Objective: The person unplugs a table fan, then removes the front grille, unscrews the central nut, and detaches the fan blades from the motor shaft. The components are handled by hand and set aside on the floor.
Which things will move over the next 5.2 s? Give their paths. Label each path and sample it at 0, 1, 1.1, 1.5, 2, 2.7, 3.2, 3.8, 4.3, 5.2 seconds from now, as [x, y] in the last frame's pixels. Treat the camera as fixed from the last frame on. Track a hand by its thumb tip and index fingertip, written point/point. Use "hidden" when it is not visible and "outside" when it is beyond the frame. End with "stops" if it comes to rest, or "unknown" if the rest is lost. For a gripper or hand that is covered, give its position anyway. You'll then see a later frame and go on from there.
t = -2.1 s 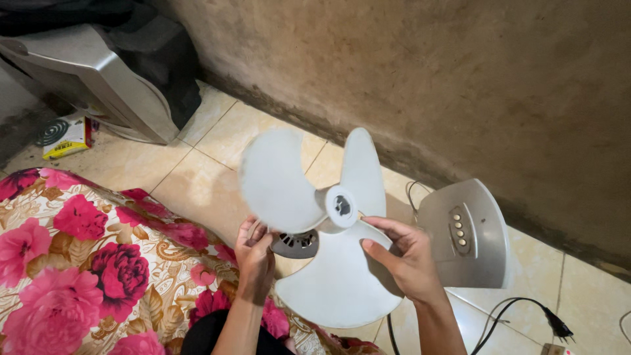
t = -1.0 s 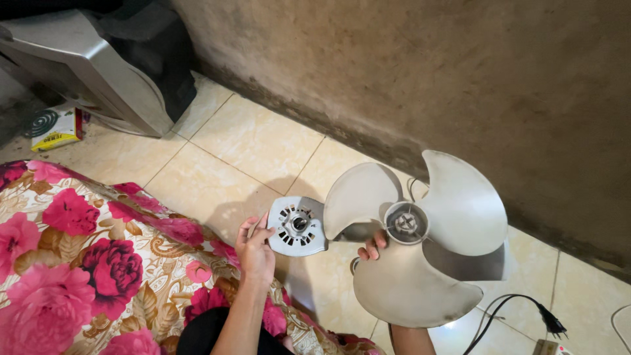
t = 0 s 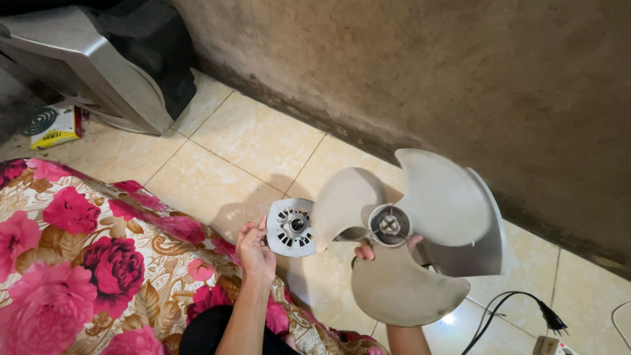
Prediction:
grey three-blade fan propeller: [389, 226] [402, 258] [402, 269] [395, 290] [385, 296] [384, 294] [379, 296] stops
grey table fan body: [419, 233] [416, 229] [415, 225] [413, 224] [413, 226] [415, 225] [422, 231] [418, 230] [419, 232] [406, 236]
left hand: [261, 231]/[251, 224] [243, 227]/[252, 219] [244, 225]/[254, 216] [249, 213]/[261, 201] [250, 213]/[263, 199] [251, 213]/[266, 200] [289, 216]/[270, 207] [289, 220]/[269, 209] [298, 221]/[287, 194] [281, 218]/[283, 216]
right hand: [418, 235]/[378, 230] [397, 276]/[406, 238] [396, 291]/[403, 250] [391, 310]/[394, 272] [380, 316]/[385, 281] [380, 311]/[385, 278] [367, 265]/[381, 243] [316, 261]/[353, 195] [316, 274]/[355, 202] [304, 278]/[342, 206]

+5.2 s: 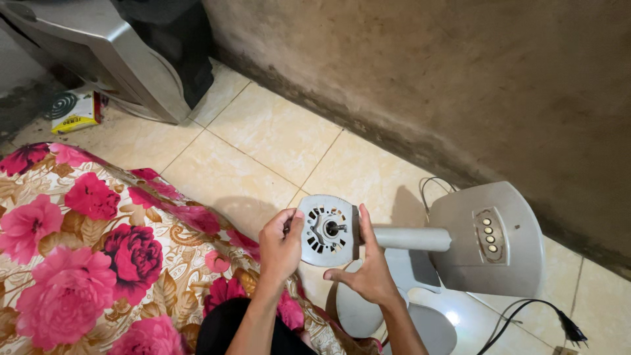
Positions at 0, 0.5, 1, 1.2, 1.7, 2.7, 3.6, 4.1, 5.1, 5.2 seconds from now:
left hand: [300, 214]/[302, 212] [303, 210]/[311, 211] [305, 210]/[311, 211] [306, 210]/[311, 213] [308, 210]/[311, 212] [313, 209]/[312, 216] [324, 218]/[319, 216] [323, 217]/[320, 213] [305, 206]/[308, 200] [306, 207]/[309, 199]
right hand: [322, 278]/[364, 205] [324, 234]/[343, 210] [326, 238]/[347, 215] [327, 239]/[347, 214] [328, 240]/[348, 215] [327, 239]/[351, 217] [329, 246]/[348, 222] [334, 253]/[341, 218] [329, 242]/[348, 214] [327, 240]/[349, 215]

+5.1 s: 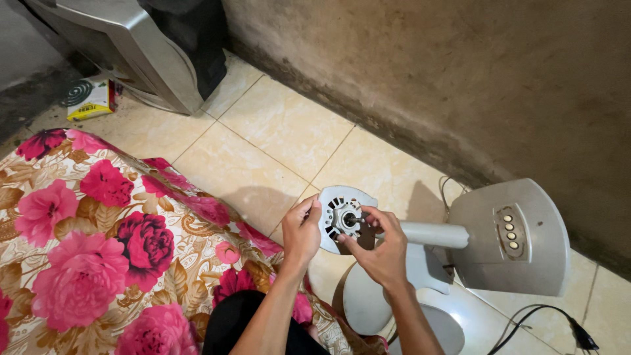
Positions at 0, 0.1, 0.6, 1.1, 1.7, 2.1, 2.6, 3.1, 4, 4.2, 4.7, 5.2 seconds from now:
left hand: [318, 200]/[320, 195] [318, 202]/[322, 193] [324, 202]/[328, 195] [323, 202]/[326, 193] stops
right hand: [341, 238]/[361, 211] [338, 235]/[362, 211] [345, 237]/[365, 203] [345, 237]/[359, 201] [346, 233]/[367, 202] [349, 235]/[364, 201] [348, 237]/[364, 205] [348, 232]/[367, 203] stops

